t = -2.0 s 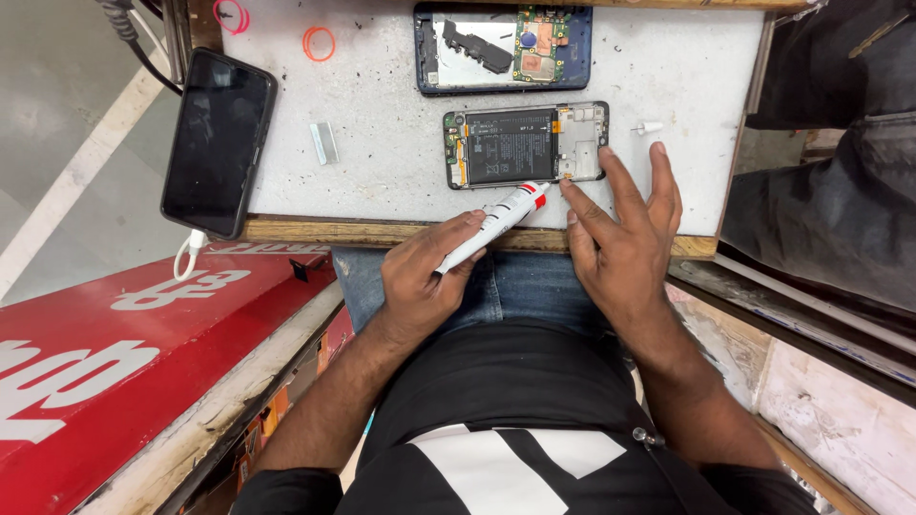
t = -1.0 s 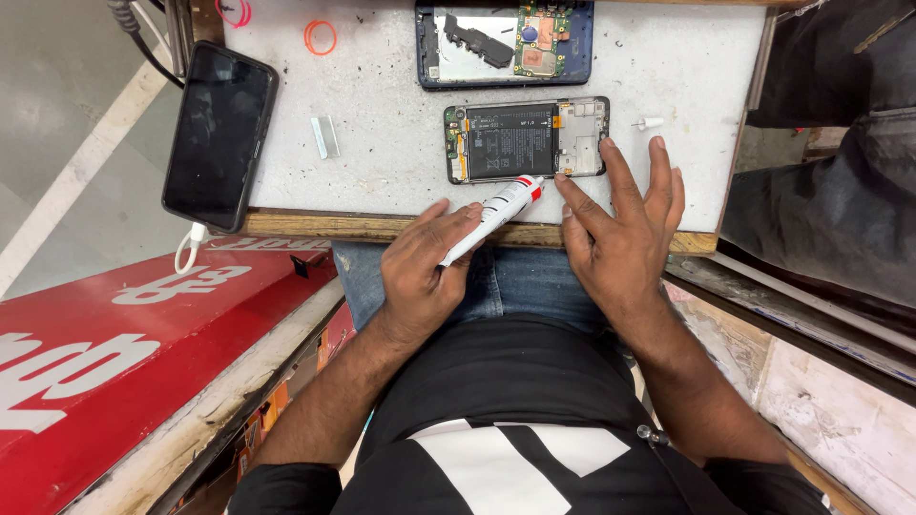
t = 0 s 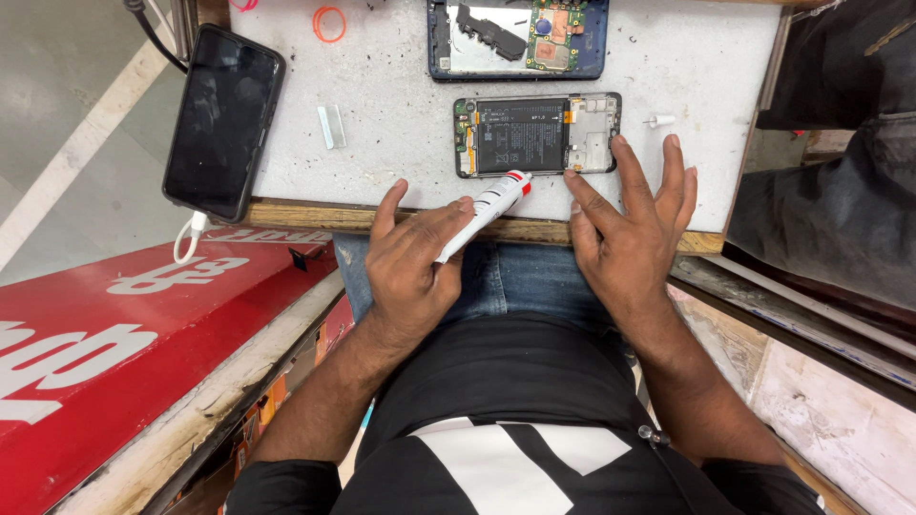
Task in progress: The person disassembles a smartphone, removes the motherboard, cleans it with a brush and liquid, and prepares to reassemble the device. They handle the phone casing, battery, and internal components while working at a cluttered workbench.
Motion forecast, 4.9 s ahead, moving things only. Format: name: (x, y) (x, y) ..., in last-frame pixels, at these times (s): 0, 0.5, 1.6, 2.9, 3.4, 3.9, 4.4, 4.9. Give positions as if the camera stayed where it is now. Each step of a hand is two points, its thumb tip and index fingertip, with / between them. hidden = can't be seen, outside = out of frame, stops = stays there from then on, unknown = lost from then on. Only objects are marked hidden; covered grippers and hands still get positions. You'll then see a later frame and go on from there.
white and red glue tube: (484, 213) (450, 213) (393, 184) (427, 203) (425, 204) (425, 222) (327, 73) (336, 88)
small white glue cap: (663, 120) (663, 120) (654, 125) (546, 189) (544, 192) (519, 212) outside outside
left hand: (446, 235)/(467, 212) (418, 237)/(434, 211) (371, 200)/(380, 169) (397, 200)/(416, 182) (397, 202)/(415, 183) (415, 226)/(414, 200) (382, 177)/(387, 119) (495, 235)/(482, 176)
right hand: (577, 207)/(566, 183) (576, 207)/(564, 184) (650, 135)/(657, 121) (555, 192)/(548, 176) (551, 193)/(547, 177) (529, 206)/(505, 200) (571, 190)/(565, 164) (641, 163)/(633, 121)

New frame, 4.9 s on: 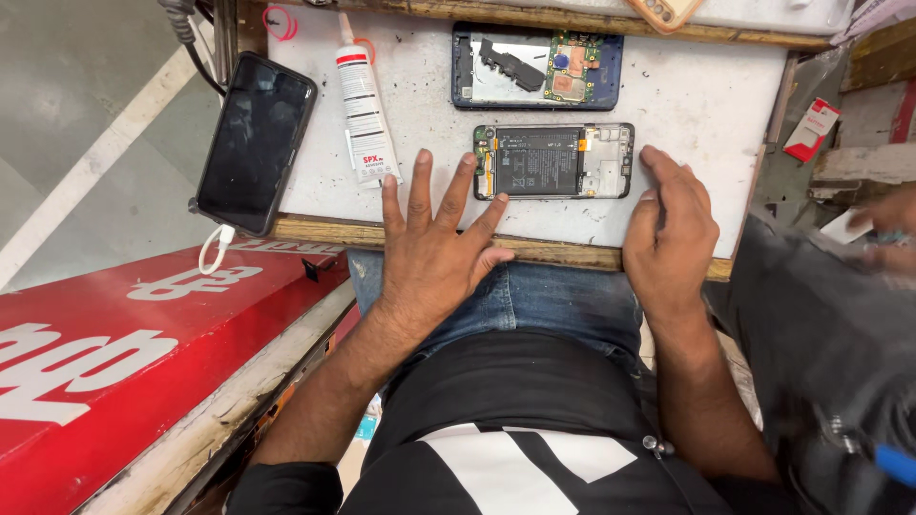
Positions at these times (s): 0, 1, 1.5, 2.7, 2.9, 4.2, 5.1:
white and red glue tube: (365, 114) (365, 114) (365, 114) (515, 269) (513, 269) hidden hidden
small white glue cap: (345, 29) (345, 29) (345, 29) (598, 257) (595, 254) outside outside
left hand: (511, 258)/(500, 201) (562, 268)/(555, 205) (527, 223)/(522, 173) (488, 303)/(521, 242) (486, 301)/(518, 239) (380, 180)/(378, 187) (394, 164)/(390, 162)
right hand: (655, 195)/(649, 155) (657, 205)/(641, 167) (653, 198)/(647, 165) (591, 256)/(586, 249) (581, 253)/(578, 247) (826, 3)/outside (654, 191)/(659, 168)

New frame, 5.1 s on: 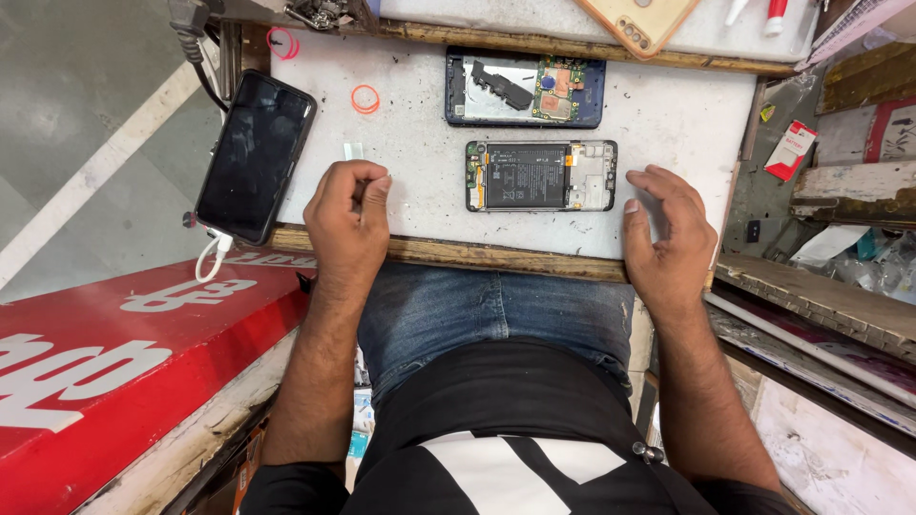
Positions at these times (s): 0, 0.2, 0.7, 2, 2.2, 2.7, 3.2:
green phone motherboard with copper shield: (558, 90) (558, 90) (558, 90) (534, 206) (565, 223) (621, 120) (617, 124)
left hand: (384, 175)/(380, 172) (400, 175)/(394, 175) (432, 179)/(426, 176) (489, 186)/(570, 194) (518, 192)/(587, 202) (414, 161)/(395, 159) (388, 157)/(378, 135)
right hand: (634, 201)/(637, 179) (630, 208)/(631, 189) (634, 221)/(634, 200) (580, 241)/(548, 103) (594, 261)/(553, 111) (707, 86)/(627, 50) (687, 87)/(618, 51)

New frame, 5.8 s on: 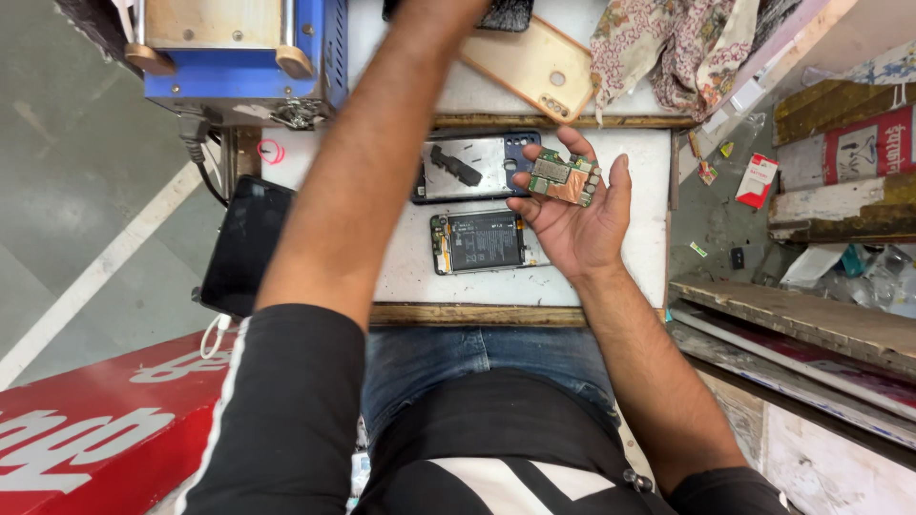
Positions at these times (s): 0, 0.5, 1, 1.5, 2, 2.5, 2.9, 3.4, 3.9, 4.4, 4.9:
white toothbrush: hidden hidden (459, 97) (273, 255) (294, 247) (306, 182) (265, 145) (220, 208) (265, 227) (273, 193) (242, 194)
clear spray bottle: hidden hidden (409, 34) (337, 201) (337, 201) (349, 200) (319, 184) (316, 184) (316, 184) (320, 183) (339, 155)
right hand: (637, 124)/(555, 95) (625, 122)/(549, 93) (624, 145)/(555, 117) (604, 160)/(556, 131) (603, 159)/(550, 134) (610, 158)/(554, 135) (609, 156)/(551, 134) (611, 159)/(554, 140) (612, 158)/(555, 142) (610, 155)/(550, 138) (611, 154)/(550, 137)

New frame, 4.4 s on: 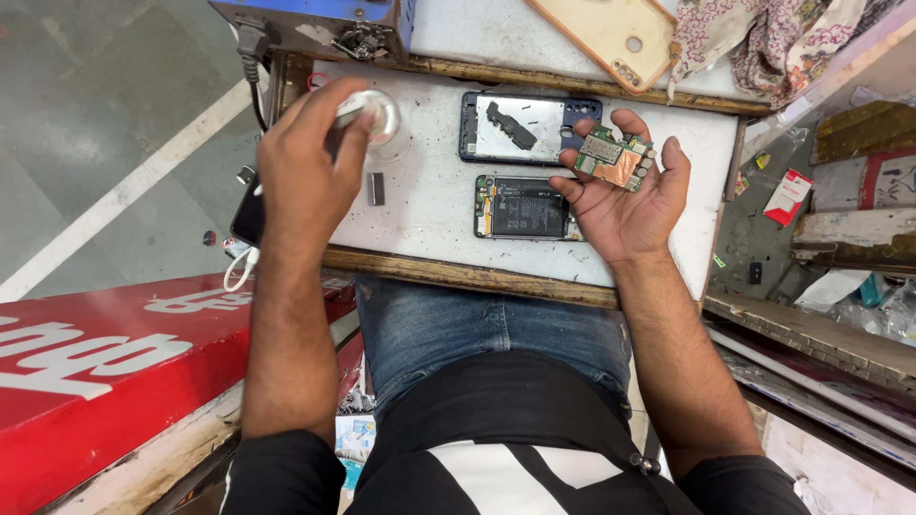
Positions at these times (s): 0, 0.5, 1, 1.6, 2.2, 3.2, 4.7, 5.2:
green phone motherboard with copper shield: (614, 159) (616, 158) (617, 158) (612, 160) (615, 173) (614, 192) (608, 193) (625, 191)
white toothbrush: (326, 120) (296, 116) (263, 111) (269, 115) (487, 331) (572, 230) (547, 200) (555, 236)
clear spray bottle: (374, 119) (399, 89) (401, 90) (402, 95) (394, 88) stops
left hand: (372, 114)/(359, 75) (374, 56)/(365, 15) (387, 74)/(381, 50) (386, 79)/(388, 53) (483, 318)/(497, 289) (548, 248)/(586, 198) (540, 252)/(581, 197) (536, 262)/(577, 215)
right hand: (679, 129)/(617, 105) (681, 128)/(618, 103) (681, 132)/(619, 107) (659, 128)/(613, 107) (669, 138)/(624, 137) (700, 175)/(633, 129) (698, 184)/(638, 130) (718, 178)/(658, 138)

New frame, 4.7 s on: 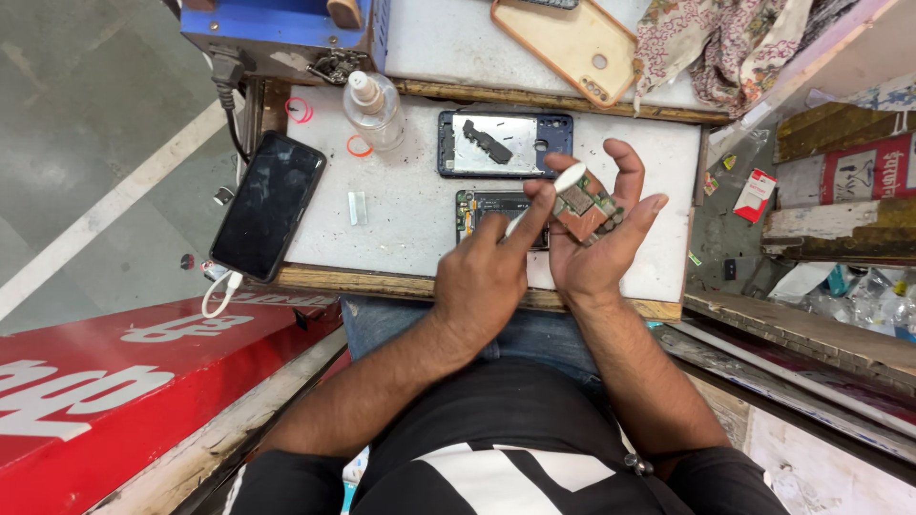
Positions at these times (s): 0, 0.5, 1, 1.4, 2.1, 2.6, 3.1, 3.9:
green phone motherboard with copper shield: (585, 206) (601, 203) (600, 206) (567, 222) (566, 223) (580, 225) (584, 229) (554, 228)
white toothbrush: (528, 215) (537, 249) (550, 269) (511, 224) (518, 233) (535, 243) (529, 253) (539, 214)
left hand: (523, 265)/(560, 211) (520, 274)/(557, 229) (532, 274)/(567, 232) (555, 241)/(524, 177) (507, 261)/(534, 202) (527, 277)/(577, 238) (534, 274)/(568, 228) (532, 237)/(529, 179)
right hand: (669, 195)/(610, 145) (688, 189)/(630, 152) (689, 188)/(629, 152) (651, 223)/(608, 166) (659, 173)/(606, 164) (691, 182)/(616, 167) (699, 186)/(628, 165) (631, 183)/(580, 173)

